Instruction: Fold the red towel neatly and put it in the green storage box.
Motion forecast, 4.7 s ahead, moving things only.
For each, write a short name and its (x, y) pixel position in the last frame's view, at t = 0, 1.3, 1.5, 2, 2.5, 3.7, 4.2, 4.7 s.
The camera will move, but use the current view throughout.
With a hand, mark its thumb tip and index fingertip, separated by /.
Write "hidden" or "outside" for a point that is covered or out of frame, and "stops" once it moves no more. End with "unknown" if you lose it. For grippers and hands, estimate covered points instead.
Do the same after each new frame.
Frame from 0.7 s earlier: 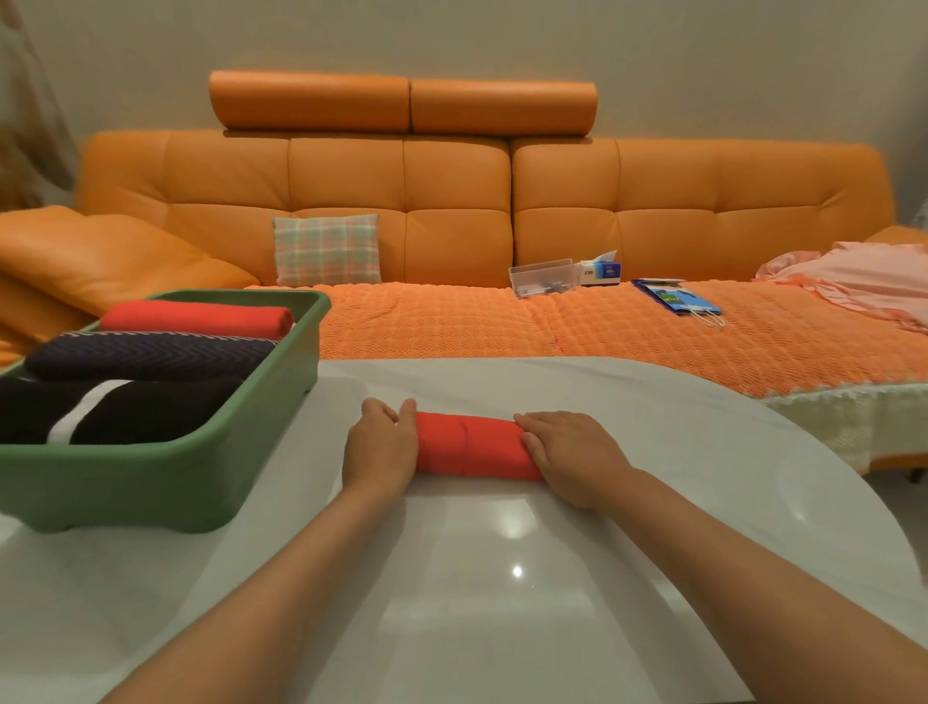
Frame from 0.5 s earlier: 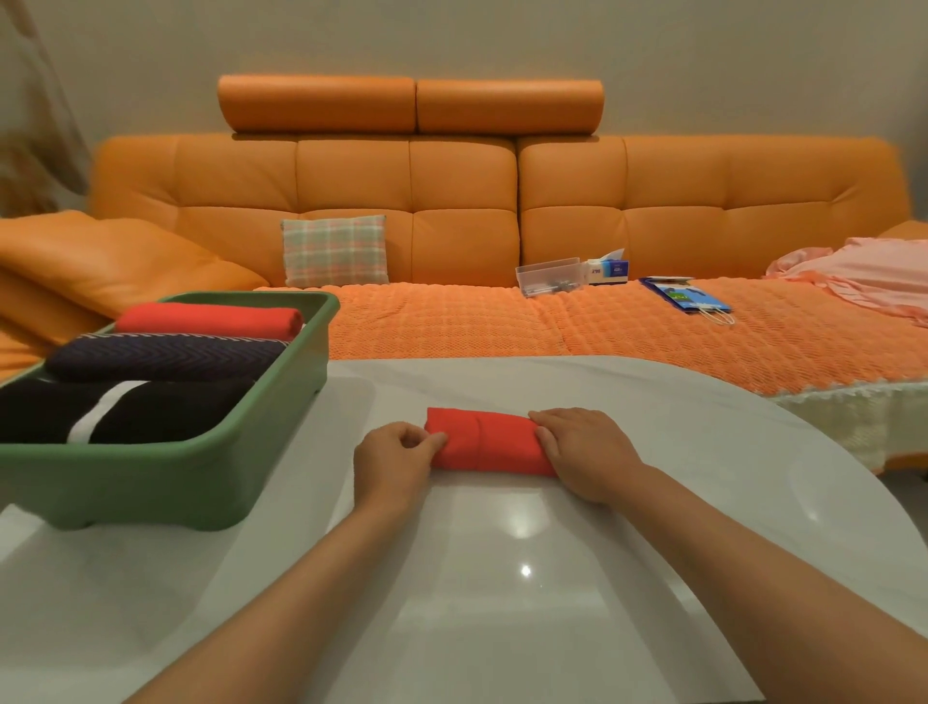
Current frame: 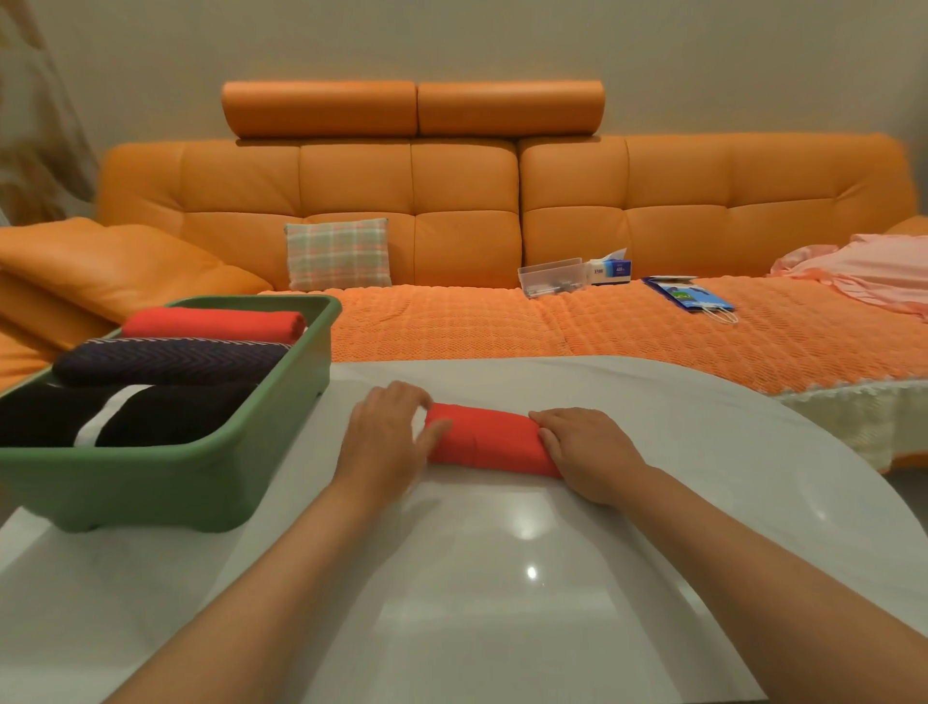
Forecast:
folded red towel: (490, 438) (508, 444) (498, 448) (301, 293) (227, 301) (211, 314) (236, 312) (232, 308)
left hand: (445, 420)/(427, 411) (469, 456)/(480, 419) (438, 441)/(458, 428) (240, 305)/(262, 265) (165, 305)/(200, 282) (185, 339)/(203, 346) (209, 326)/(210, 312) (210, 307)/(201, 291)
right hand: (544, 425)/(530, 412) (558, 463)/(526, 414) (552, 455)/(518, 418) (375, 313)/(347, 276) (279, 294)/(257, 280) (250, 323)/(211, 312) (234, 323)/(257, 298) (231, 316)/(259, 295)

